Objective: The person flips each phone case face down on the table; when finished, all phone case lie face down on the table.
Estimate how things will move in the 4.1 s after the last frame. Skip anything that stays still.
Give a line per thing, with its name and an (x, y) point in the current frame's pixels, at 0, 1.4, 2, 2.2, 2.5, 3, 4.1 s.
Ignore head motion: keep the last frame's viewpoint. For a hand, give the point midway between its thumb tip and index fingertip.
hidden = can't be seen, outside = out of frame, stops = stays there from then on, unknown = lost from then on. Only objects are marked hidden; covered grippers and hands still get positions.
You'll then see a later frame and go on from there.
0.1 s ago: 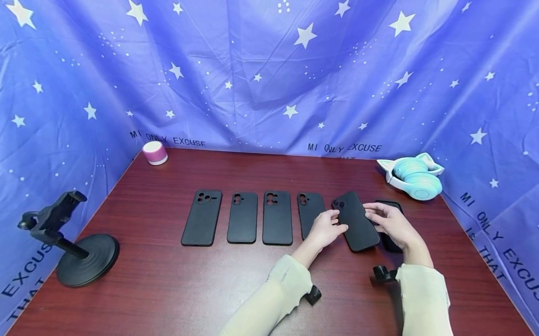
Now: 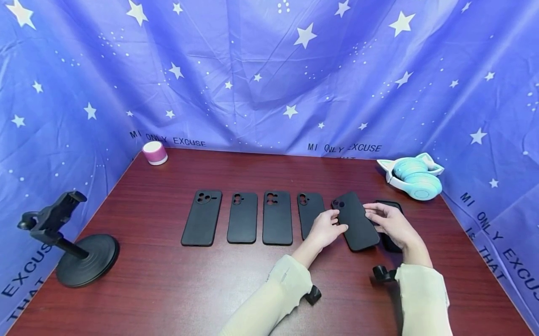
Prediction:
left hand: (348, 219) (364, 212) (385, 223) unknown
right hand: (368, 210) (394, 212) (412, 225) (410, 225) (408, 224) (408, 225) (400, 217)

